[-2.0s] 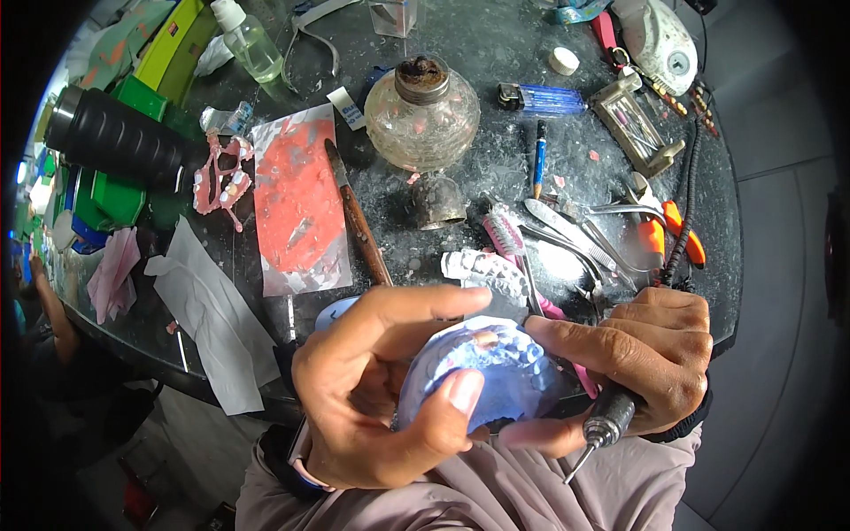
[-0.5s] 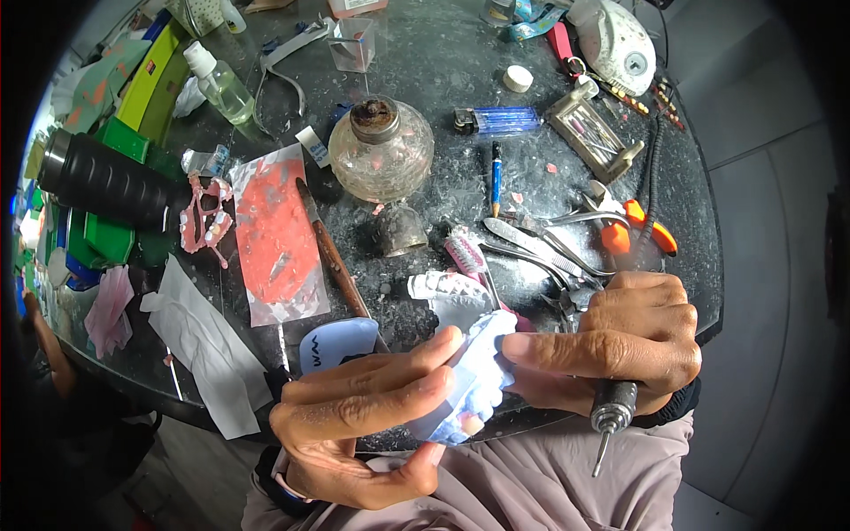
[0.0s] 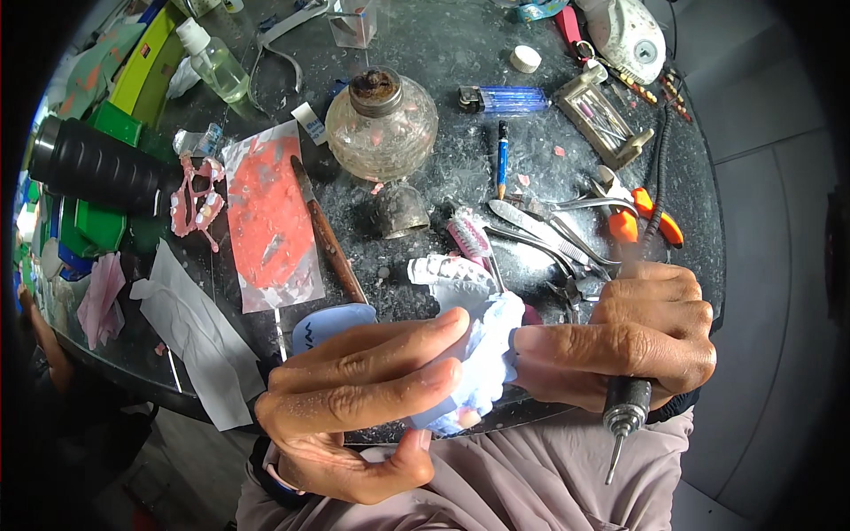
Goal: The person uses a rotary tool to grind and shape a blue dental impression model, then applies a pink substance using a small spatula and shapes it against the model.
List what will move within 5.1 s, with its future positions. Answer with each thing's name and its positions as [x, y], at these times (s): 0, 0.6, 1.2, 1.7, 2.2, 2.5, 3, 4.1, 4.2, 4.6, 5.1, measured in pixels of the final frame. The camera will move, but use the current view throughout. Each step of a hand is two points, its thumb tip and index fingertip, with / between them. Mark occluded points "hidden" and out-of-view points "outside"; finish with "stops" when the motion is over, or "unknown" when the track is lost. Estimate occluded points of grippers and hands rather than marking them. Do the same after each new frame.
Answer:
blue dental model with tan tooth: [475, 365] [467, 364] [459, 361] [409, 377] [337, 384] [308, 386] [247, 375] [326, 370] [325, 385] [325, 416] [326, 421]
rotary tool handpiece: [628, 390] [622, 390] [610, 393] [600, 377] [616, 356] [624, 357] [658, 381] [678, 71] [640, 64] [592, 71] [594, 115]
left hand: [411, 427]/[451, 354] [415, 434]/[451, 364] [440, 442]/[430, 387] [491, 426]/[390, 337] [468, 409]/[234, 352] [454, 410]/[216, 355] [340, 358]/[180, 362] [423, 418]/[242, 296] [423, 438]/[252, 304] [330, 483]/[313, 326] [302, 474]/[361, 335]
right hand: [527, 371]/[530, 325] [521, 368]/[520, 318] [526, 360]/[523, 322] [524, 356]/[519, 325] [520, 318]/[533, 311] [521, 317]/[539, 305] [538, 312]/[572, 311] [675, 87]/[686, 47] [636, 76]/[651, 49] [597, 86]/[606, 58] [638, 66]/[639, 52]

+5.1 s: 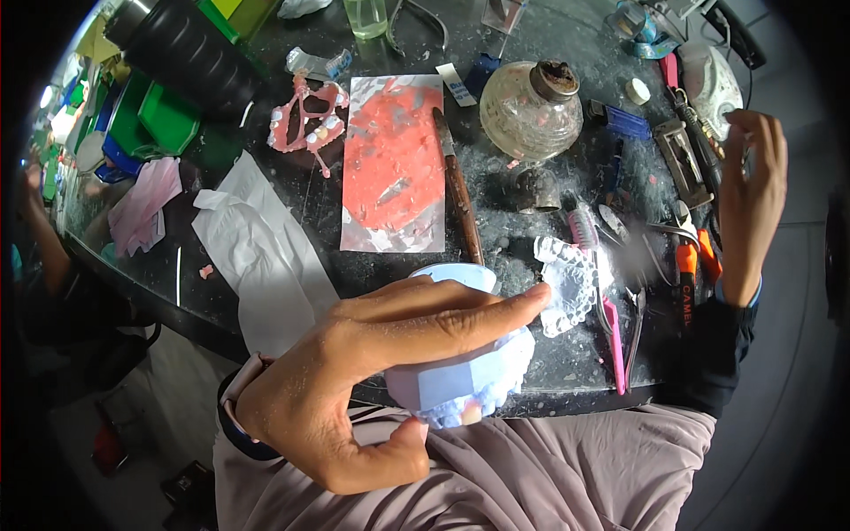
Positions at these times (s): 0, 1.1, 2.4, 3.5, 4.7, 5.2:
blue dental model with tan tooth: [461, 374] [499, 380] [492, 403] [486, 392] [486, 381] [501, 368]
left hand: [406, 434]/[519, 291] [475, 431]/[530, 345] [509, 465]/[545, 341] [476, 451]/[533, 326] [463, 442]/[532, 305] [447, 401]/[501, 308]
right hand: [735, 134]/[737, 123] [509, 422]/[530, 385] [508, 414]/[548, 426] [527, 410]/[549, 393] [499, 401]/[540, 376] [511, 387]/[516, 313]

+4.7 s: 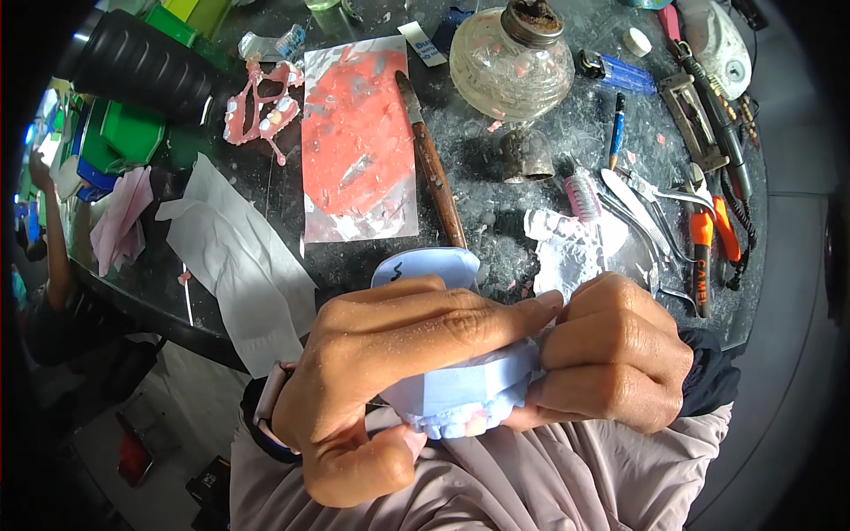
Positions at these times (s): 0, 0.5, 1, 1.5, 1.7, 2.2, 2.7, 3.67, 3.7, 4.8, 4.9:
blue dental model with tan tooth: [465, 392] [479, 378] [482, 392] [480, 362] [422, 289] [329, 118] [286, 142] [286, 88] [294, 95] [318, 129] [319, 132]
wooden-handled wax spatula: [433, 173] [433, 173] [433, 173] [433, 173] [433, 173] [433, 173] [412, 166] [369, 248] [366, 248] [555, 130] [635, 133]
left hand: [429, 471]/[520, 297] [407, 427]/[487, 298] [426, 418]/[518, 324] [399, 352]/[481, 256] [313, 296]/[432, 191] [320, 196]/[328, 38] [163, 186]/[342, 64] [221, 85]/[296, 64] [237, 93]/[301, 70] [330, 162]/[321, 96] [333, 166]/[321, 92]
right hand: [486, 409]/[532, 383] [494, 399]/[492, 316] [522, 392]/[479, 312] [675, 256]/[640, 215] [678, 233]/[662, 205] [662, 237]/[650, 214] [492, 247]/[471, 218] [461, 218]/[416, 232] [460, 221]/[415, 235] [595, 225]/[599, 133] [685, 253]/[706, 140]

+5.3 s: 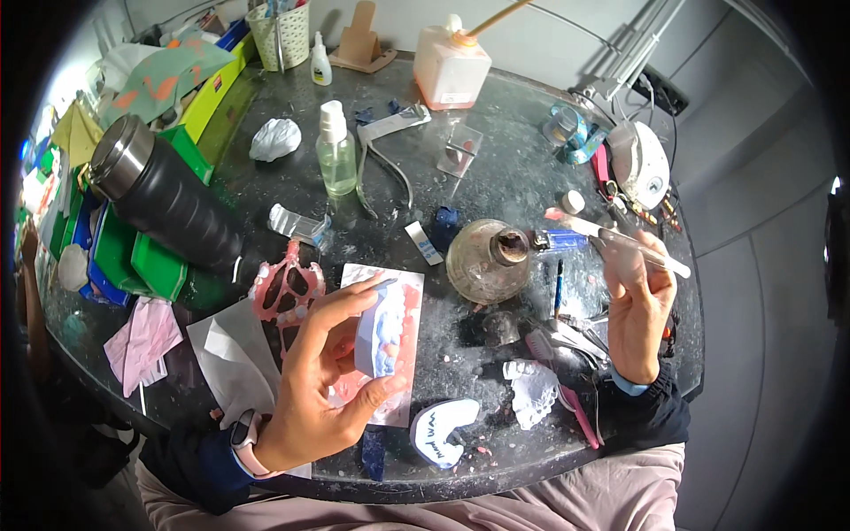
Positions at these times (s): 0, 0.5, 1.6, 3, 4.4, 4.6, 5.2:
blue dental model with tan tooth: [381, 329] [384, 334] [395, 340] [400, 351] stops
wooden-handled wax spatula: [616, 240] [593, 250] [584, 246] [585, 248] stops
left hand: [402, 384]/[374, 296] [399, 388]/[380, 298] [394, 384]/[387, 292] [366, 357]/[395, 303] [368, 357]/[398, 307] [368, 360]/[396, 308] [364, 355]/[370, 311]
right hand: [636, 255]/[635, 232] [619, 251]/[610, 240] stops

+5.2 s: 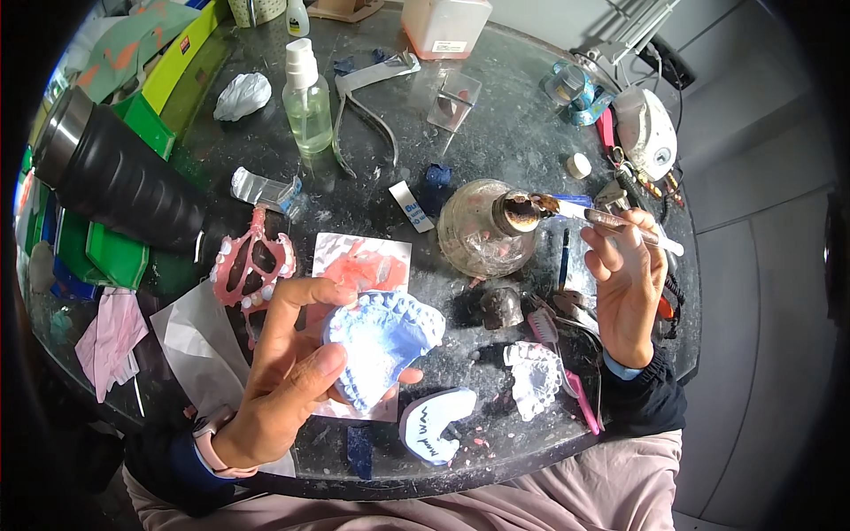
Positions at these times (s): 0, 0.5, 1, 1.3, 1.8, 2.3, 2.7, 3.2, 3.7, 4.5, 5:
blue dental model with tan tooth: [380, 342] [380, 346] [383, 341] [391, 343] [389, 353] [413, 390] [417, 396] [419, 397] [419, 398] [395, 377] [380, 366]
wooden-handled wax spatula: [608, 222] [609, 222] [609, 222] [610, 235] [610, 260] [529, 367] [525, 383] [526, 390] [526, 395] [647, 229] [622, 228]
left hand: [339, 350]/[346, 292] [339, 348]/[347, 297] [371, 408]/[347, 286] [387, 415]/[364, 278] [409, 435]/[381, 294] [421, 453]/[399, 333] [425, 459]/[401, 336] [421, 462]/[402, 337] [422, 456]/[401, 343] [414, 447]/[375, 324] [406, 433]/[356, 315]

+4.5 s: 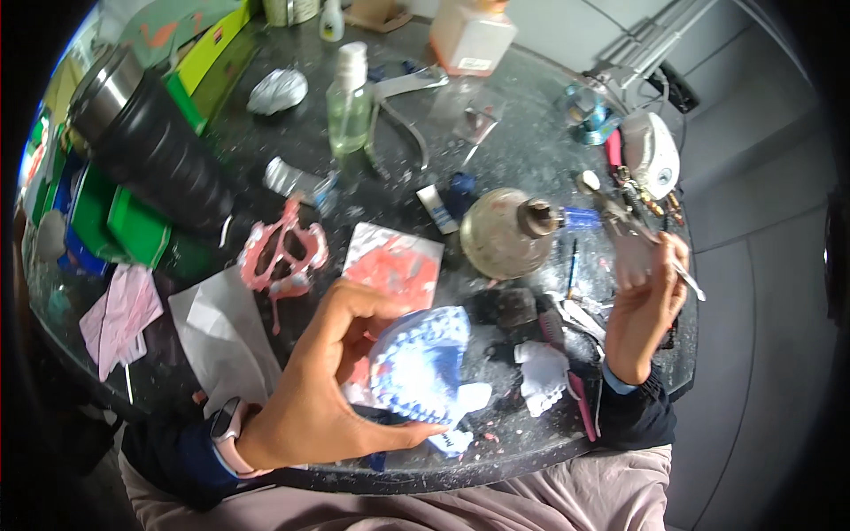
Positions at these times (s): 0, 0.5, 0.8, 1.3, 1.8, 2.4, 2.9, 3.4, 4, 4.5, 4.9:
blue dental model with tan tooth: [418, 365] [404, 355] [410, 356] [412, 359] [414, 360] [425, 374] [426, 376] [426, 375] [430, 380] stops
wooden-handled wax spatula: [648, 239] [625, 237] [631, 242] [634, 241] [639, 247] [524, 407] [515, 409] [577, 355] [514, 406] [502, 416] [502, 417]
left hand: [431, 436]/[404, 312] [423, 422]/[387, 304] [430, 429]/[393, 306] [431, 434]/[394, 307] [429, 431]/[392, 312] [431, 443]/[402, 322] [433, 444]/[404, 324] [426, 439]/[397, 324] [424, 440]/[405, 328] stops
right hand: [667, 253]/[661, 235] [648, 249]/[645, 238] [655, 254]/[650, 241] [659, 253]/[652, 241] [665, 259]/[656, 243] [525, 445]/[545, 401] [512, 447]/[529, 403] [609, 400]/[629, 340] [520, 445]/[542, 396] [513, 448]/[546, 412] [512, 446]/[542, 414]

